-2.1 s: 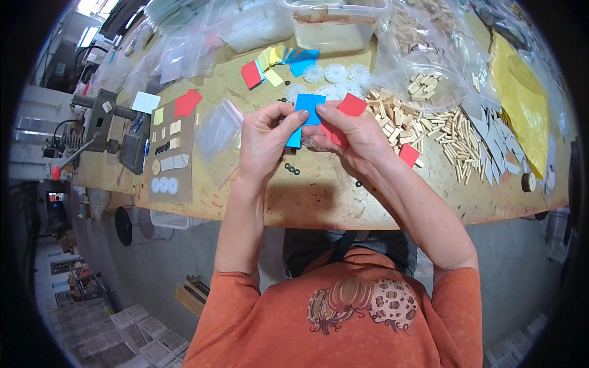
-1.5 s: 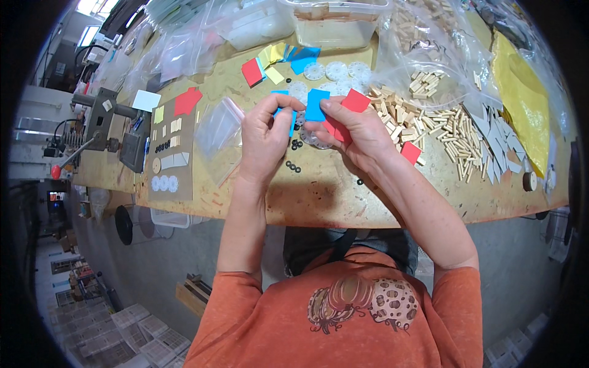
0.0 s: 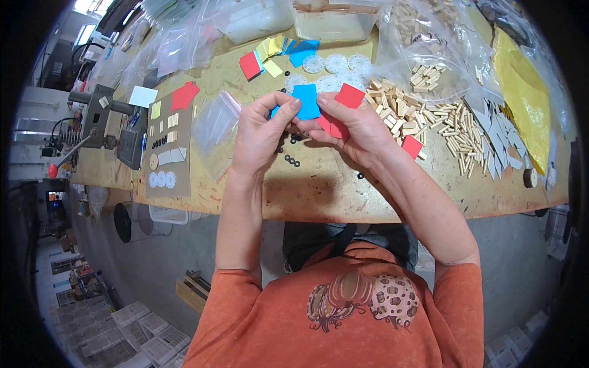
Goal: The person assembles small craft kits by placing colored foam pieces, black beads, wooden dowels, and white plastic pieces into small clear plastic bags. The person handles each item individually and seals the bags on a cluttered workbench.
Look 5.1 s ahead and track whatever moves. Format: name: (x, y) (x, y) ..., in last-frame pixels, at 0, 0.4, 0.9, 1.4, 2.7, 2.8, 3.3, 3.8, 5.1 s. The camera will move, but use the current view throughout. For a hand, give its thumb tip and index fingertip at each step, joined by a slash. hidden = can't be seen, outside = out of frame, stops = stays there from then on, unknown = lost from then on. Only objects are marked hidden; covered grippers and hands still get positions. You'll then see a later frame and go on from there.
bunch of blue foam pieces: (296, 105) (298, 105) (291, 105) (286, 103) (295, 109) (297, 109) (294, 109) (284, 113) (287, 102)
left hand: (296, 102)/(298, 108) (301, 103)/(301, 107) (300, 102)/(298, 103) (287, 98)/(293, 99) (293, 100)/(298, 105) (298, 103)/(302, 109) (303, 108)/(296, 113) (277, 88)/(286, 101) (287, 96)/(287, 97)
right hand: (321, 95)/(310, 98) (317, 98)/(310, 97) (321, 98)/(319, 96) (321, 96)/(321, 96) (317, 98)/(310, 98) (316, 99)/(309, 100) (316, 100)/(309, 99) (311, 106)/(308, 107) (317, 100)/(311, 98)

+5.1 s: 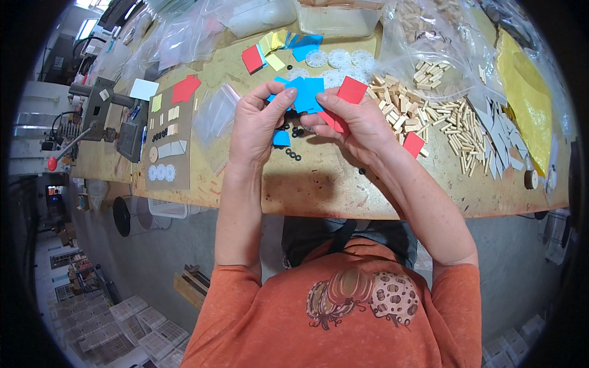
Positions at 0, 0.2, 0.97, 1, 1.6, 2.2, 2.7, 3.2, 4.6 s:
stack of red foam pieces: (344, 102) (343, 103) (351, 97) (354, 94) (350, 51) (358, 118) (371, 103) (340, 174) (351, 191)
bunch of blue foam pieces: (290, 96) (291, 96) (295, 98) (293, 96) (281, 84) (297, 99) (240, 126) (302, 179) (341, 182)
pair of blue foam rectangles: hidden hidden hidden hidden hidden (325, 98) (318, 112) stops
small stack of blue foam rectangles: (313, 95) (310, 96) (322, 90) (323, 88) (316, 47) hidden hidden hidden hidden
left hand: (290, 90)/(289, 90) (294, 90)/(293, 92) (302, 99)/(297, 95) (300, 98)/(295, 94) (294, 90)/(286, 90) (299, 105)/(295, 111) (247, 134)/(243, 137) (322, 175)/(321, 167) (306, 168)/(304, 153)
right hand: (320, 94)/(313, 92) (318, 95)/(312, 94) (326, 92)/(325, 87) (328, 91)/(326, 86) (329, 40)/(324, 42) (342, 106)/(330, 101) (357, 86)/(340, 83) (333, 158)/(313, 153) (356, 155)/(323, 155)

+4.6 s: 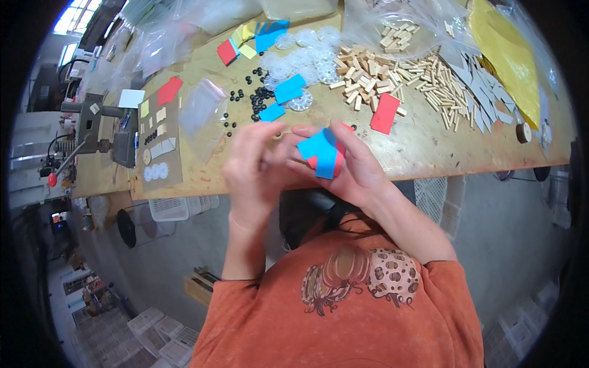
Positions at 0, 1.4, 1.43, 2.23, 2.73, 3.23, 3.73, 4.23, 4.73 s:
stack of red foam pieces: (331, 158) (337, 137) (338, 137) (339, 140) (335, 174) (328, 181) (333, 165) (321, 151) (320, 155)
bunch of blue foam pieces: (320, 151) (321, 148) (322, 148) (333, 158) (328, 163) (328, 168) (332, 147) (330, 134) (321, 158)
pair of blue foam rectangles: (290, 88) (290, 79) (285, 73) hidden hidden hidden hidden hidden hidden
left hand: (284, 142)/(278, 126) (278, 87)/(281, 73) (275, 79)/(276, 67) (332, 192)/(332, 111) (327, 187)/(337, 122) (323, 190)/(336, 128) (308, 155)/(295, 123) (326, 150)/(323, 148) (317, 164)/(312, 153)
right hand: (331, 123)/(300, 128) (321, 139)/(300, 126) (322, 139)/(300, 126) (321, 145)/(307, 137) (316, 159)/(310, 158) (314, 146)/(307, 143) (328, 128)/(307, 121) (324, 132)/(311, 102) (332, 162)/(326, 142)

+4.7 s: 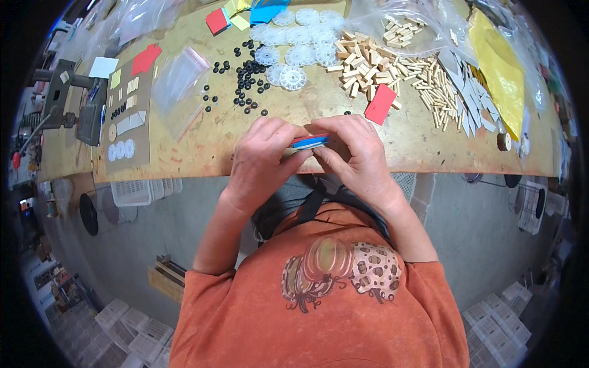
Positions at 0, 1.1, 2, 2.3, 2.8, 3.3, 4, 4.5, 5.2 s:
stack of red foam pieces: (309, 139) (355, 157) (515, 146) (520, 140) (441, 164) (369, 153) (355, 162) (342, 166) (362, 137)
bunch of blue foam pieces: (309, 143) (358, 160) (514, 148) (521, 143) (440, 166) (365, 155) hidden hidden (359, 138)
small clear bag filled with kit parts: hidden (529, 148) (529, 148) (526, 154) (464, 149) (331, 149) (328, 160) (318, 157) (323, 157)
left hand: (304, 149)/(301, 136) (360, 163)/(361, 157) (409, 194)/(419, 192) (397, 194)/(407, 190) (360, 159)/(378, 123) (322, 142)/(321, 134) (321, 152)/(331, 138) (320, 151)/(314, 141) (311, 170)/(310, 167)
right hand: (321, 148)/(319, 126) (375, 165)/(378, 156) (519, 154)/(516, 150) (527, 151)/(525, 149) (466, 171)/(467, 155) (382, 158)/(372, 146) (363, 171)/(365, 158) (358, 178)/(357, 169) (377, 146)/(375, 137)

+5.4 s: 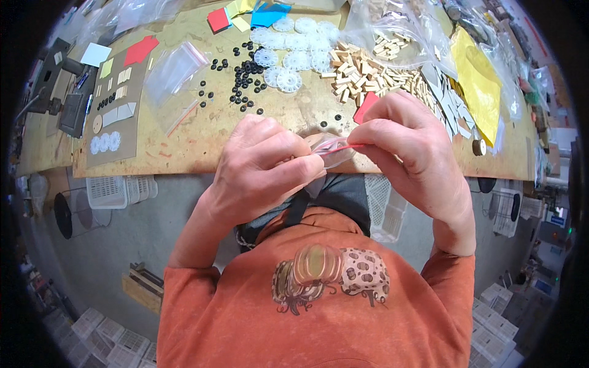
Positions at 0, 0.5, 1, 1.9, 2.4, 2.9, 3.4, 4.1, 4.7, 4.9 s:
stack of red foam pieces: (345, 147) (328, 153) (313, 151) (298, 162) (345, 197) (418, 193) hidden hidden hidden hidden
bunch of blue foam pieces: hidden hidden hidden (297, 165) (371, 181) (414, 192) hidden hidden hidden hidden
small clear bag filled with kit parts: (328, 152) (320, 152) (312, 153) (296, 161) (345, 197) (419, 198) hidden hidden hidden hidden
left hand: (313, 172)/(316, 166) (304, 182)/(313, 175) (306, 185)/(313, 176) (272, 154)/(269, 139) (338, 190)/(339, 193) (353, 194)/(353, 196) (310, 162)/(307, 166) (315, 163)/(317, 157) (244, 179)/(242, 202) (176, 113)/(169, 105)
right hand: (363, 146)/(358, 137) (354, 173)/(347, 161) (339, 168)/(337, 163) (334, 164)/(332, 158) (364, 199)/(373, 194) (437, 212)/(440, 207) (313, 222)/(318, 218) (406, 341)/(401, 328) (360, 268)/(369, 255) (318, 236)/(323, 231)

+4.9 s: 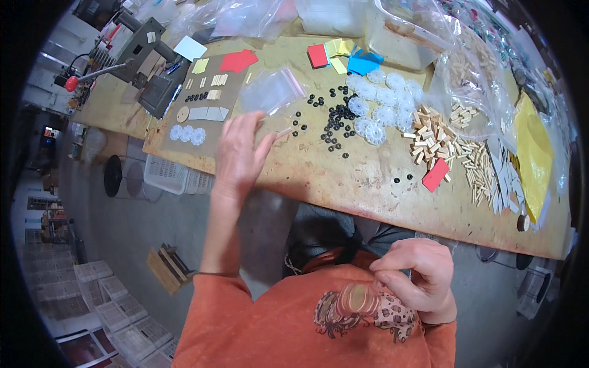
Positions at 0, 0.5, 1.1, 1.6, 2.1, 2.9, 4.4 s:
empty small clear zip bag: (271, 129) (292, 165) (376, 193) (374, 188) (373, 236) (388, 247) (378, 248)
left hand: (269, 132)/(265, 123) (285, 175)/(282, 167) (368, 225)/(370, 209) (358, 209)/(364, 207) (357, 266)/(359, 262) (407, 180)/(406, 169) (305, 59)/(300, 59)
right hand: (373, 276)/(378, 273) (361, 220)/(355, 221) (375, 209)/(371, 214) (377, 214)/(373, 231) (382, 271)/(382, 260) (397, 258)/(400, 252) (388, 253)/(392, 249)

